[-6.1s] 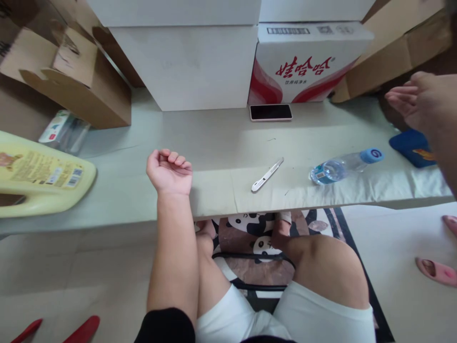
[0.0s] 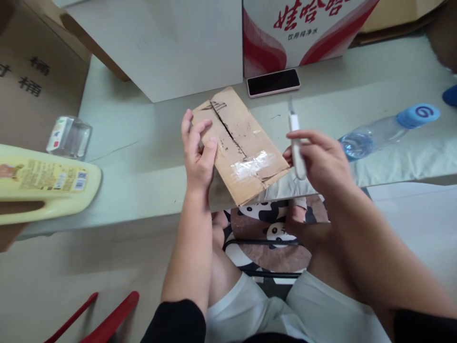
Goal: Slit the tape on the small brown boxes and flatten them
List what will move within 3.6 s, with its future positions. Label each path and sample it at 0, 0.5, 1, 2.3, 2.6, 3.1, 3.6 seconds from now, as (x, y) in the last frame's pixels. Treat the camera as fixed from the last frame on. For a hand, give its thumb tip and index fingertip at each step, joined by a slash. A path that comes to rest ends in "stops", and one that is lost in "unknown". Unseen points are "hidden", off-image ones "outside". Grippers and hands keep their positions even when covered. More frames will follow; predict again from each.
small brown cardboard box: (239, 145) (241, 143) (242, 144) (238, 144) (238, 143) (231, 134) hidden
white utility knife: (296, 143) (349, 178) (335, 183) (325, 182) (327, 182) (317, 148) (283, 154)
left hand: (214, 137)/(212, 124) (214, 135)/(214, 124) (214, 135)/(214, 124) (216, 139)/(215, 126) (216, 138)/(212, 124) (182, 135)/(193, 135) unknown
right hand: (300, 150)/(288, 134) (307, 164)/(284, 159) (296, 167)/(274, 166) (292, 171)/(270, 168) (285, 172)/(268, 173) (297, 152)/(300, 128) (284, 169)/(273, 152)

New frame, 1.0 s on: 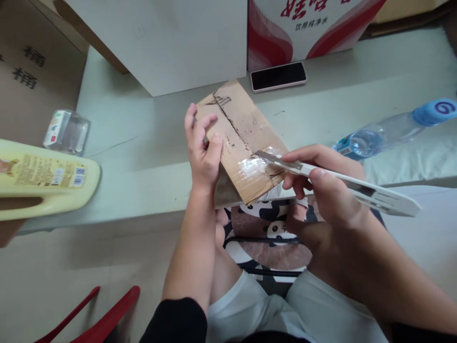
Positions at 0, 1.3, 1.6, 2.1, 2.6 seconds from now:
small brown cardboard box: (244, 141) (241, 141) (241, 140) (233, 130) hidden
white utility knife: (343, 183) (333, 181) (337, 182) (326, 146) (288, 152)
left hand: (216, 130)/(216, 119) (218, 135)/(217, 121) (218, 134)/(214, 119) (183, 131)/(194, 131) unknown
right hand: (304, 165)/(279, 164) (298, 170)/(275, 166) (291, 171)/(272, 172) (302, 150)/(307, 125) (287, 167)/(276, 149)

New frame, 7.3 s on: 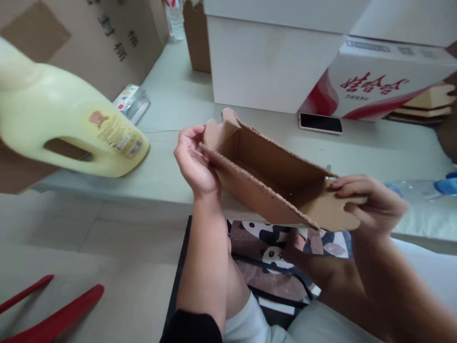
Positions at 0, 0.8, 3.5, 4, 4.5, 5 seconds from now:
small brown cardboard box: (271, 181) (299, 171) (293, 182) (304, 183) (292, 180) (291, 180)
white utility knife: (328, 170) (328, 170) (369, 176) (370, 180) outside (451, 223)
left hand: (172, 134)/(197, 132) (270, 142)/(282, 139) (276, 134)/(272, 146) unknown
right hand: (339, 195)/(336, 201) (364, 192)/(351, 172) (345, 213)/(353, 189) (356, 206)/(348, 181) outside/(447, 196) (411, 210)/(399, 211)

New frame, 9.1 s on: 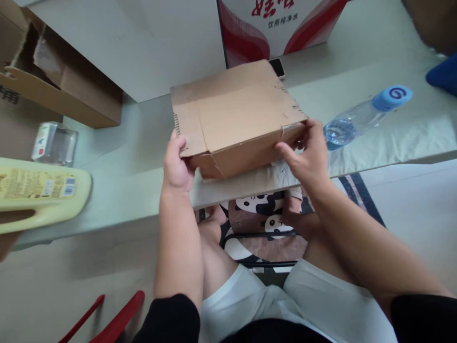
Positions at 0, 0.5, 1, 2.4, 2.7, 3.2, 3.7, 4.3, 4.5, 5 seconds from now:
small brown cardboard box: (239, 119) (248, 125) (212, 125) outside outside stops
small brown cardboard box: (66, 81) (66, 81) (66, 81) (66, 81) (66, 81) (66, 81) (61, 78) (197, 161) (216, 162) (211, 158)
left hand: (186, 134)/(192, 136) (167, 130)/(183, 134) (138, 128)/(171, 123) (125, 147)/(139, 146) (116, 147)/(131, 146) (79, 171)/(90, 174) (47, 187)/(52, 188) (13, 189)/(36, 174) (77, 156)/(112, 150) (94, 150)/(121, 158)
right hand: (273, 145)/(288, 127) (308, 124)/(306, 149) (309, 126)/(294, 132) outside (443, 5)/(424, 7) (241, 54)/(229, 53) (45, 112)/(57, 111) (207, 165)/(211, 160) (246, 175)/(242, 151) (269, 159)/(262, 144)

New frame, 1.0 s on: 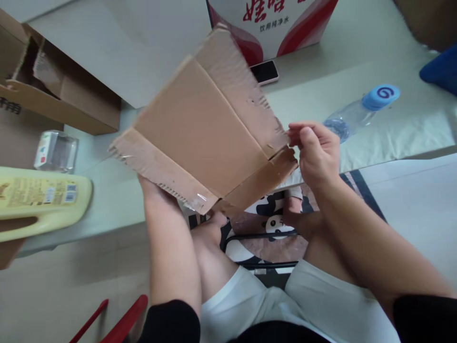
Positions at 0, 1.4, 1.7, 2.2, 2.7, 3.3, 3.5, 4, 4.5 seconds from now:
small brown cardboard box: (207, 129) outside (353, 0) stops
small brown cardboard box: (63, 86) (63, 86) (63, 86) (63, 86) (63, 87) (196, 164) (214, 165) (208, 162) (216, 163)
left hand: (133, 135)/(165, 129) (122, 153)/(134, 152) (113, 153)/(127, 153) (77, 179)/(88, 182) (47, 195)/(51, 196) (13, 199)/(35, 184) (73, 165)/(107, 157) (89, 159)/(115, 165) (157, 146)/(157, 133)
right hand: (300, 128)/(287, 133) outside (429, 4)/(409, 6) (231, 59)/(218, 59) (44, 122)/(56, 121) (199, 170)/(203, 164) (238, 178)/(233, 154) (261, 161)/(253, 147) (247, 167)/(232, 159)

